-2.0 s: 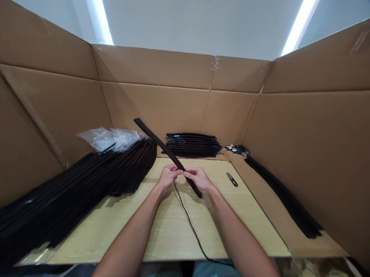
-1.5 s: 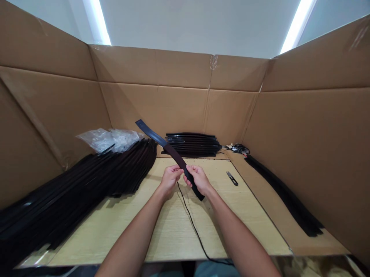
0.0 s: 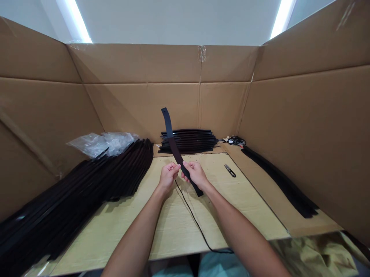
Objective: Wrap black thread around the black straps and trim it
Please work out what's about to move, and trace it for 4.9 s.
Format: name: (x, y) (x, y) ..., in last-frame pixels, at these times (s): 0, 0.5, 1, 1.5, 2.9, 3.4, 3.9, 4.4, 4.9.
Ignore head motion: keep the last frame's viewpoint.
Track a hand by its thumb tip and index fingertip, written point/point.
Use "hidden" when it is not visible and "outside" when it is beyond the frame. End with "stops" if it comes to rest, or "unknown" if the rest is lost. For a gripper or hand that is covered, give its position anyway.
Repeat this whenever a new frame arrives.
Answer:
black strap wrapped with thread: (175, 151) (167, 150) (172, 154) (175, 155) (174, 156) (162, 153) (168, 157) (170, 152) (167, 154)
right hand: (182, 161)/(184, 169) (177, 174)/(182, 169) (180, 164)/(182, 168) (178, 175)/(180, 168) (176, 178)/(182, 170) (176, 174)/(178, 167) (176, 173)/(179, 169) (177, 173)/(181, 170) (177, 176)/(181, 170)

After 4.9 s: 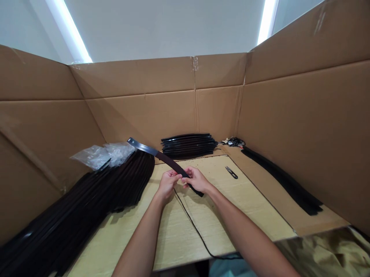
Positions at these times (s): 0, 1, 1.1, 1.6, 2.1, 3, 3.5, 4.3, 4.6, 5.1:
black strap wrapped with thread: (168, 161) (169, 157) (169, 159) (173, 163) (173, 157) (183, 170) (185, 172) (178, 161) (173, 159) (169, 164)
black thread: (193, 223) (194, 222) (195, 221) (196, 223) (197, 223) (199, 226) (202, 228) (200, 225) stops
left hand: (184, 176)/(181, 176) (181, 171)/(176, 175) (180, 170)/(175, 175) (184, 176)/(184, 174) (184, 173)/(184, 176) (190, 174)/(187, 182) (190, 175)/(189, 183) (185, 172)/(182, 177) (184, 172)/(180, 174) (185, 176)/(185, 173)
right hand: (179, 181)/(183, 175) (181, 167)/(184, 175) (181, 169)/(182, 174) (181, 183)/(182, 177) (182, 170)/(186, 175) (186, 173)/(188, 178) (186, 174)/(187, 178) (182, 177)/(188, 174) (181, 177)/(185, 170) (180, 179)/(185, 172)

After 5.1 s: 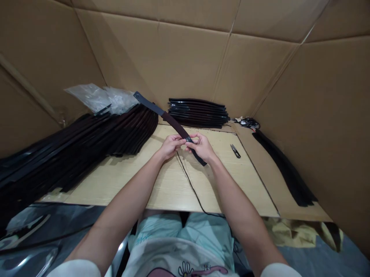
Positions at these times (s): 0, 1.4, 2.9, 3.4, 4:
black strap wrapped with thread: (173, 124) (169, 118) (181, 120) (184, 127) (179, 118)
right hand: (182, 142)/(189, 138) (185, 138)/(182, 132) (189, 134)/(185, 133) (185, 141)/(184, 137) (186, 139)/(189, 135)

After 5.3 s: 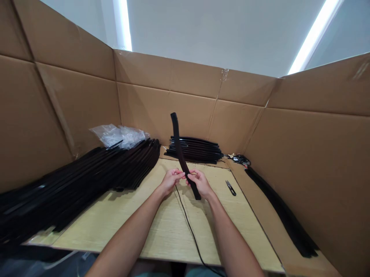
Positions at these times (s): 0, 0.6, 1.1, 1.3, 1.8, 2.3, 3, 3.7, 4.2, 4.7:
black strap wrapped with thread: (181, 158) (178, 159) (179, 158) (178, 158) (178, 159) (180, 162) (178, 155) (177, 165) (181, 169) (180, 171)
black thread: (189, 225) (189, 226) (189, 225) (188, 226) (188, 223) (188, 221) (187, 220) (198, 222) (204, 219) (198, 222)
left hand: (187, 175)/(181, 176) (188, 176)/(183, 178) (190, 174)/(188, 176) (189, 174)/(187, 174) (187, 175)/(183, 175) (187, 177)/(183, 176) (187, 173)/(185, 168) (183, 171)/(183, 169) (185, 175)/(185, 171) (184, 181)/(183, 177)
right hand: (185, 176)/(188, 175) (183, 180)/(188, 175) (190, 169)/(187, 179) (189, 169)/(187, 179) (183, 179)/(183, 169) (185, 185)/(185, 174) (190, 182)/(186, 169) (183, 179)/(181, 169) (187, 174)/(186, 174) (247, 186)/(252, 183)

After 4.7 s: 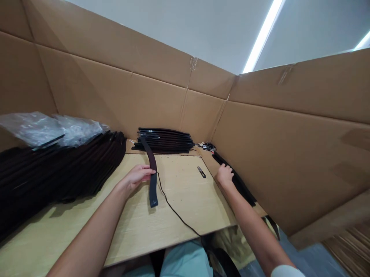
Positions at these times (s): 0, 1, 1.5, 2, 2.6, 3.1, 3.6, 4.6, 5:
black strap wrapped with thread: (153, 165) (154, 165) (154, 167) (157, 168) (158, 169) stops
black thread: (173, 209) (173, 209) (183, 196) (188, 189) (188, 192) stops
small black thread snips: (202, 172) (202, 172) (202, 172) (202, 172) (200, 171) (201, 166) (165, 184) (164, 179) (164, 178)
right hand: (215, 168)/(218, 165) (197, 187)/(192, 191) unknown

